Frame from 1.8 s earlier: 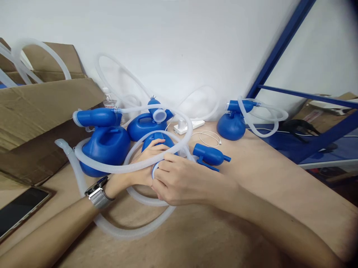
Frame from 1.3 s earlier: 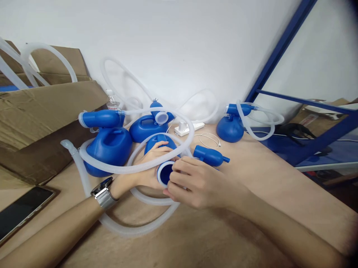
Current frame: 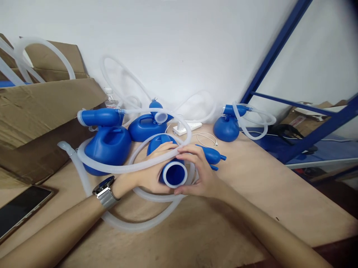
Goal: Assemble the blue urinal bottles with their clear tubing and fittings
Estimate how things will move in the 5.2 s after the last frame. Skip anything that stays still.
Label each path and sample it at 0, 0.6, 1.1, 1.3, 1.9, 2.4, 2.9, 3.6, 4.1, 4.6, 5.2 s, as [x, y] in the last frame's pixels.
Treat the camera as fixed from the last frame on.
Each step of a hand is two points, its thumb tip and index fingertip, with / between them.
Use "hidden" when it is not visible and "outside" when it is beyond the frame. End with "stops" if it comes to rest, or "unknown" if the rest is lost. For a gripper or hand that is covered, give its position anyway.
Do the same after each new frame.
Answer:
blue urinal bottle: [164, 151] [166, 151] [171, 151] [176, 152] [183, 151] [184, 151] [187, 154] stops
white plastic ring: [175, 174] [175, 178] [152, 163] [158, 158] [157, 154] [158, 152] [158, 150] [160, 150] stops
clear corrugated hose: [150, 162] [180, 153] [148, 145] [152, 139] [158, 135] stops
left hand: [178, 191]/[185, 160] [166, 172]/[164, 173] [154, 169]/[148, 179] [157, 166]/[153, 172] [151, 160]/[150, 165] [153, 157]/[150, 165] [153, 157]/[153, 162] [163, 160]/[157, 159] [160, 159]/[157, 159] [163, 157]/[157, 159] [158, 159]/[156, 160]
right hand: [171, 196]/[175, 159] [162, 189]/[166, 163] [147, 169]/[145, 153] [151, 164]/[149, 149] [154, 156]/[154, 149] [160, 155]/[156, 148] [154, 163]/[156, 147] [160, 158]/[156, 146] [157, 158]/[155, 144] [158, 157]/[155, 143] [157, 158]/[156, 147]

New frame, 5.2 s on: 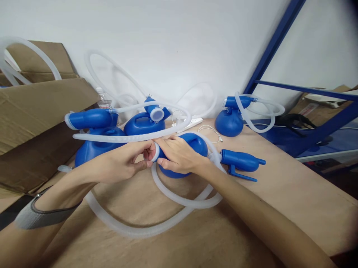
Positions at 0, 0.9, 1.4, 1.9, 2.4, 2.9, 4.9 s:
left hand: [151, 161]/[148, 163] [157, 159]/[150, 161] [157, 159]/[149, 162] [156, 159]/[150, 161] [152, 161]/[149, 165] [147, 160]/[143, 163] [154, 152]/[150, 157]

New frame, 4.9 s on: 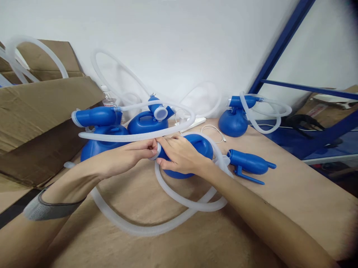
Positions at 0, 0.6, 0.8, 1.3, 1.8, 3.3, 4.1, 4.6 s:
left hand: [158, 151]/[154, 156] [159, 152]/[156, 157] [160, 149]/[157, 157] [152, 161]/[155, 168] [151, 162]/[153, 164] [160, 160]/[157, 165] [164, 148]/[153, 155] [164, 151]/[156, 156]
right hand: [152, 160]/[153, 144] [153, 157]/[154, 145] [154, 158]/[152, 142] [158, 162]/[152, 138] [157, 163]/[154, 144] [156, 162]/[152, 144] [147, 166]/[156, 145] [145, 162]/[157, 145]

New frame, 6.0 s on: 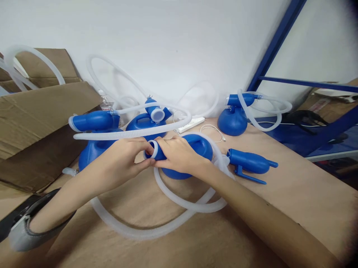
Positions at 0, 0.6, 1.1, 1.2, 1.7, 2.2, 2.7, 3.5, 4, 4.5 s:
white plastic ring: [152, 150] [149, 154] [149, 155] [149, 155] [149, 156] [149, 155] [149, 155] [148, 155] [149, 153] [162, 159]
left hand: [156, 158]/[152, 160] [152, 154]/[147, 163] [146, 160]/[144, 165] [147, 161]/[144, 165] [145, 162]/[144, 165] [146, 159]/[144, 165] [147, 159]/[144, 166] [147, 164]/[145, 171] [142, 164]/[145, 167] [156, 169]/[156, 165]
right hand: [149, 161]/[157, 147] [145, 167]/[153, 151] [147, 166]/[151, 152] [146, 167]/[150, 152] [143, 165]/[150, 152] [144, 162]/[150, 152] [146, 163]/[150, 153] [145, 162]/[149, 150] [144, 162]/[150, 149] [158, 179]/[157, 156]

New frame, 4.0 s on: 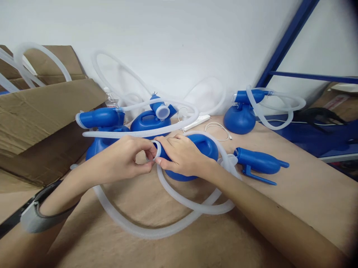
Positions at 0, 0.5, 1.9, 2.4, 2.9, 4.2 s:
blue urinal bottle: [191, 156] [190, 152] [174, 156] [158, 155] [157, 153] [163, 153]
white plastic ring: [156, 150] [168, 156] [199, 172] [197, 147] [196, 143] hidden
clear corrugated hose: [154, 132] [154, 132] [156, 155] [152, 157] [153, 154] [153, 157]
left hand: [149, 161]/[152, 164] [162, 166]/[162, 163] [188, 176]/[189, 149] [185, 158]/[178, 142] [187, 155]/[178, 139] [187, 158]/[183, 144]
right hand: [150, 159]/[156, 147] [164, 177]/[163, 154] [207, 177]/[183, 164] [191, 159]/[200, 157] [188, 157]/[201, 151] [199, 136]/[206, 149]

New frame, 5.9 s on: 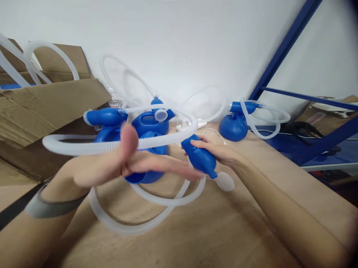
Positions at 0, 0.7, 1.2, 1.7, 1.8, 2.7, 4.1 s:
white plastic ring: hidden hidden hidden [194, 151] [195, 151] [192, 149] [189, 174]
blue funnel attachment with hook: [200, 157] [227, 159] [226, 159] [215, 158] [214, 159] [212, 151] [212, 168]
clear corrugated hose: [140, 143] [157, 150] stops
left hand: [171, 144]/[177, 146] [196, 161]/[206, 157] [203, 158]/[200, 151] [198, 144]/[196, 140] [201, 150]/[198, 144] [198, 150]/[195, 144] [191, 187]/[190, 155]
right hand: [186, 142]/[186, 144] [208, 143]/[210, 144] [206, 151]/[207, 140] [198, 161]/[202, 138] [197, 163]/[200, 144] [215, 154]/[215, 130] [200, 173]/[203, 157]

